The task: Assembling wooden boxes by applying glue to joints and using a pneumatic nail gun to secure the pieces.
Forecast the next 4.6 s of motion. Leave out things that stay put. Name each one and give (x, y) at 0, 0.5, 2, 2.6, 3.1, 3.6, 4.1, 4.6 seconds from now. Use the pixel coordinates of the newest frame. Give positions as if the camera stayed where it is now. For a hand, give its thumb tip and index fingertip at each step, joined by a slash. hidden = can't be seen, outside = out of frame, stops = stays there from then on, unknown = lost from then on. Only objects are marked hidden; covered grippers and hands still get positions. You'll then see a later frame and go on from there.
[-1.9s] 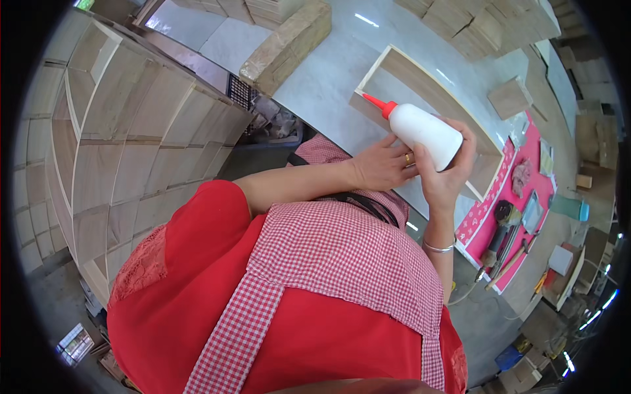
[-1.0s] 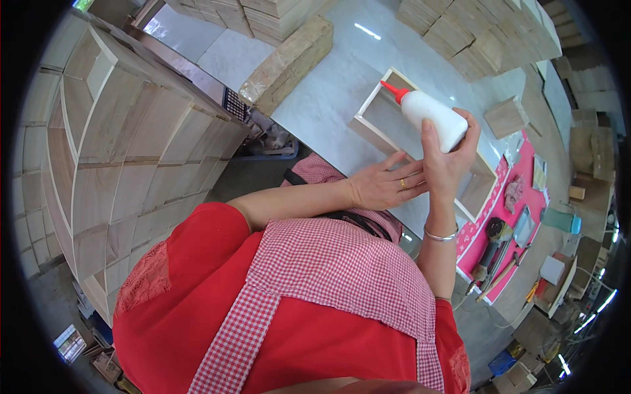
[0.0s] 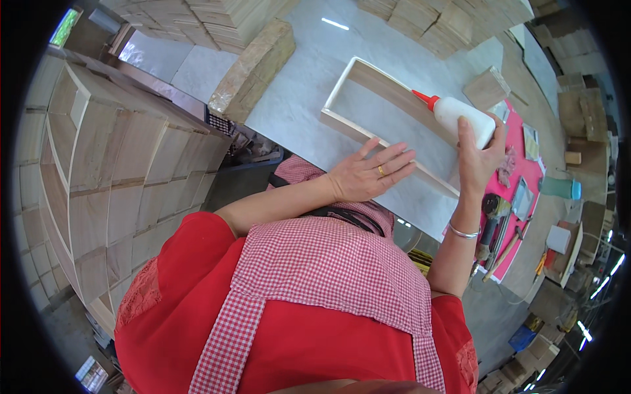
white glue bottle with red nozzle: (460, 119) (495, 161) (495, 221) (386, 130) (433, 161) (476, 208) (492, 234) (503, 187)
right hand: (461, 119)/(481, 114) (495, 160)/(511, 160) (495, 224)/(510, 220) (387, 131)/(413, 116) (435, 159)/(455, 150) (479, 208)/(494, 203) (497, 233)/(507, 230) (497, 189)/(507, 199)

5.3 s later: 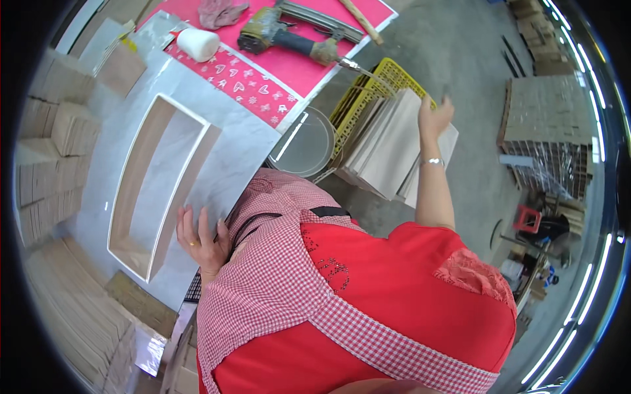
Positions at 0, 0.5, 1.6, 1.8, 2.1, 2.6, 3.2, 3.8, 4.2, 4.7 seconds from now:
wide wooden base panel: (439, 158) (433, 153) (132, 229) (136, 227) (138, 221) (145, 202) (153, 185) (154, 182) (149, 183) (149, 183)
pneumatic nail gun: (288, 36) (288, 36) (288, 36) (288, 36) (288, 36) (288, 36) (288, 36) (288, 36) (288, 36) (280, 22)
left hand: (217, 221)/(203, 210) (221, 217)/(205, 205) (162, 269)/(149, 273) (159, 266)/(148, 268) (157, 269)/(149, 270) (157, 271)/(149, 272) (155, 276)/(148, 278) (157, 278)/(149, 278) (158, 280)/(141, 281) (201, 138)/(161, 121)
right hand: (426, 95)/(443, 97) (415, 159)/(442, 166) (175, 174)/(106, 181) (177, 172)/(112, 178) (177, 170)/(115, 179) (177, 174)/(121, 178) (228, 114)/(227, 104) (227, 112)/(228, 106) (241, 90)/(236, 75) (293, 37)/(291, 10)

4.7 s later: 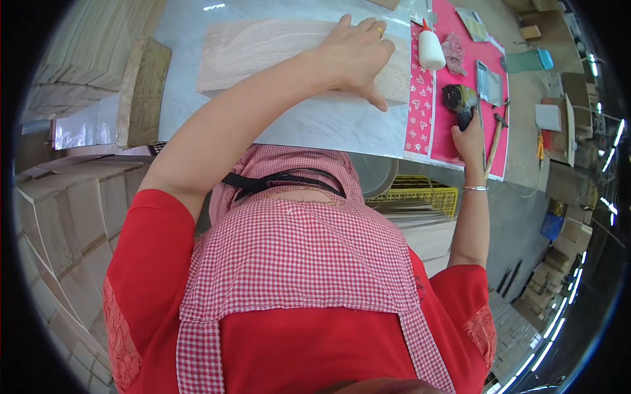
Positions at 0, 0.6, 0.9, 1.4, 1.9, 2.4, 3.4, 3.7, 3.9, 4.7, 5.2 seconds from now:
rectangular wooden box frame: (301, 67) (301, 67) (301, 67) (301, 67) (318, 68) (338, 64) (355, 55) (373, 44) (370, 48) (288, 40) (318, 52)
wide wooden base panel: (301, 51) (301, 51) (301, 51) (301, 51) (313, 54) (333, 56) (348, 46) (366, 35) (362, 39) (289, 31) (325, 44)
pneumatic nail gun: (461, 106) (468, 127) (460, 120) (457, 121) (448, 111) (426, 105) (388, 90) (395, 81) (399, 83) (430, 90) (416, 136)
left hand: (379, 94)/(379, 51) (379, 94)/(380, 57) (375, 82)/(377, 47) (381, 98)/(383, 54) (247, 96)/(244, 44) (284, 96)/(278, 45) (275, 93)/(278, 46) (292, 85)/(293, 33) (295, 84)/(299, 33) (300, 155)/(272, 103) outside
right hand: (455, 122)/(473, 110) (459, 141)/(466, 142) (450, 140)/(459, 141) (444, 139)/(451, 145) (440, 130)/(446, 132) (420, 131)/(429, 132) (391, 129)/(406, 123) (394, 139)/(409, 121) (398, 150)/(411, 124) (425, 126)/(436, 109) (411, 161)/(429, 136)

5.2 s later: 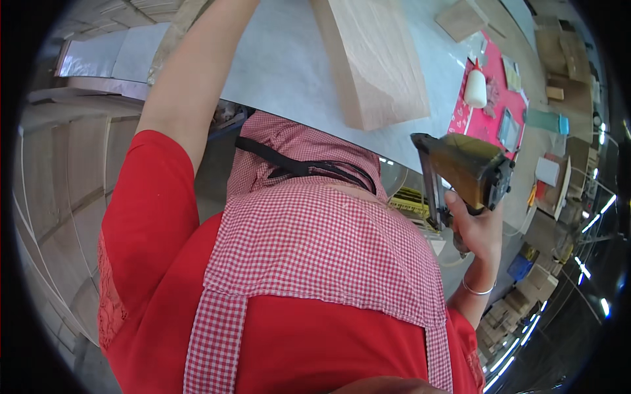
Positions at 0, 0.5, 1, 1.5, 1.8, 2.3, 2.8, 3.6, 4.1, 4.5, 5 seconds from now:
rectangular wooden box frame: (370, 54) (374, 65) (375, 70) (373, 69) (366, 60) (372, 79) (363, 77) (378, 81) (391, 82) (392, 83) (387, 67)
wide wooden base panel: (382, 49) (384, 60) (385, 65) (383, 65) (378, 55) (380, 69) (366, 63) (380, 69) (395, 75) (395, 76) (393, 59)
pneumatic nail gun: (463, 172) (452, 165) (455, 161) (456, 165) (461, 163) (500, 173) (487, 180) (480, 166) (464, 149) (462, 142) (422, 123)
left hand: outside outside outside outside outside (368, 105)/(380, 61) (412, 98)/(430, 69) (408, 116)/(438, 67) (369, 106)/(379, 60) (366, 92)/(381, 40) (333, 105)/(329, 9)
right hand: (449, 190)/(465, 172) (435, 193)/(447, 173) (442, 185)/(450, 171) (439, 187)/(443, 180) (444, 181)/(450, 176) (484, 185)/(484, 189) (471, 195)/(473, 194) (464, 180)/(463, 183) (447, 174)/(453, 170) (449, 166)/(456, 160) (418, 158)/(426, 147)

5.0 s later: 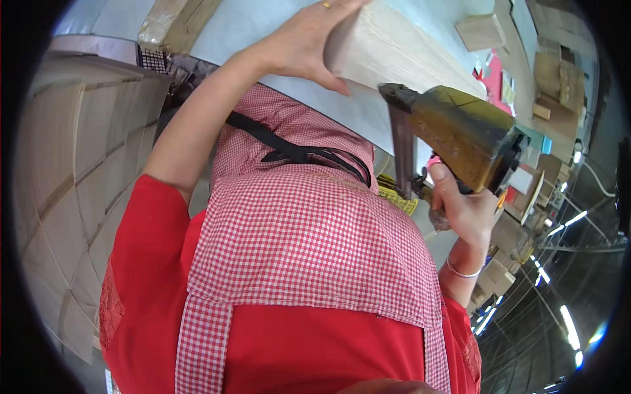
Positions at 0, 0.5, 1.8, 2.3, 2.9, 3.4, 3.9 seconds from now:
rectangular wooden box frame: (404, 59) (411, 62) (397, 57) (392, 55) (388, 37) (337, 1) (355, 6)
wide wooden base panel: (412, 53) (418, 55) (406, 31) (399, 27) (384, 5) (334, 11) (351, 14)
pneumatic nail gun: (456, 136) (438, 128) (445, 65) (441, 61) (497, 162) (476, 164) (484, 177)
left hand: (349, 89)/outside (355, 88)/outside (356, 91)/outside (352, 92)/outside (264, 14)/(312, 55) (254, 53)/(257, 63) (313, 43)/(311, 16)
right hand: (435, 162)/(440, 151) (416, 157)/(422, 145) (431, 97)/(438, 98) (431, 93)/(437, 93) (478, 170)/(492, 165) (463, 161)/(478, 162) (385, 79)/(387, 49)

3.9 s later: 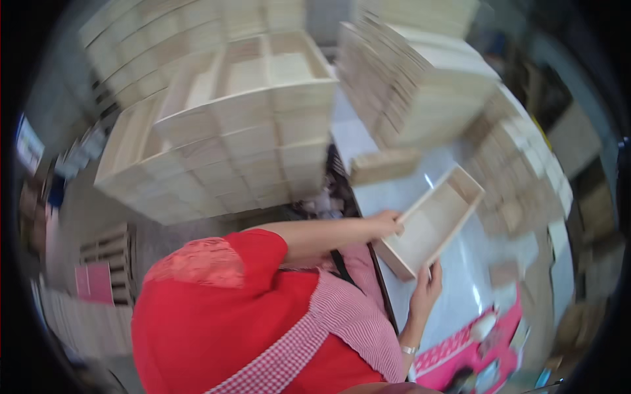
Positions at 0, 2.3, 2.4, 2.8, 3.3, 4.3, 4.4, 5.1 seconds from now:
long wooden plank: hidden hidden hidden hidden (439, 56) (490, 156) (467, 190) (395, 205)
short wooden end piece: hidden hidden hidden hidden (508, 272) (487, 307) (484, 310) (434, 303)
right hand: (424, 267)/(434, 253) (425, 253)/(446, 246) (466, 270)/(484, 276) (494, 254)/(509, 264) (504, 271)/(522, 292) (467, 296)/(498, 317) (465, 299)/(496, 319) (413, 303)/(451, 297)

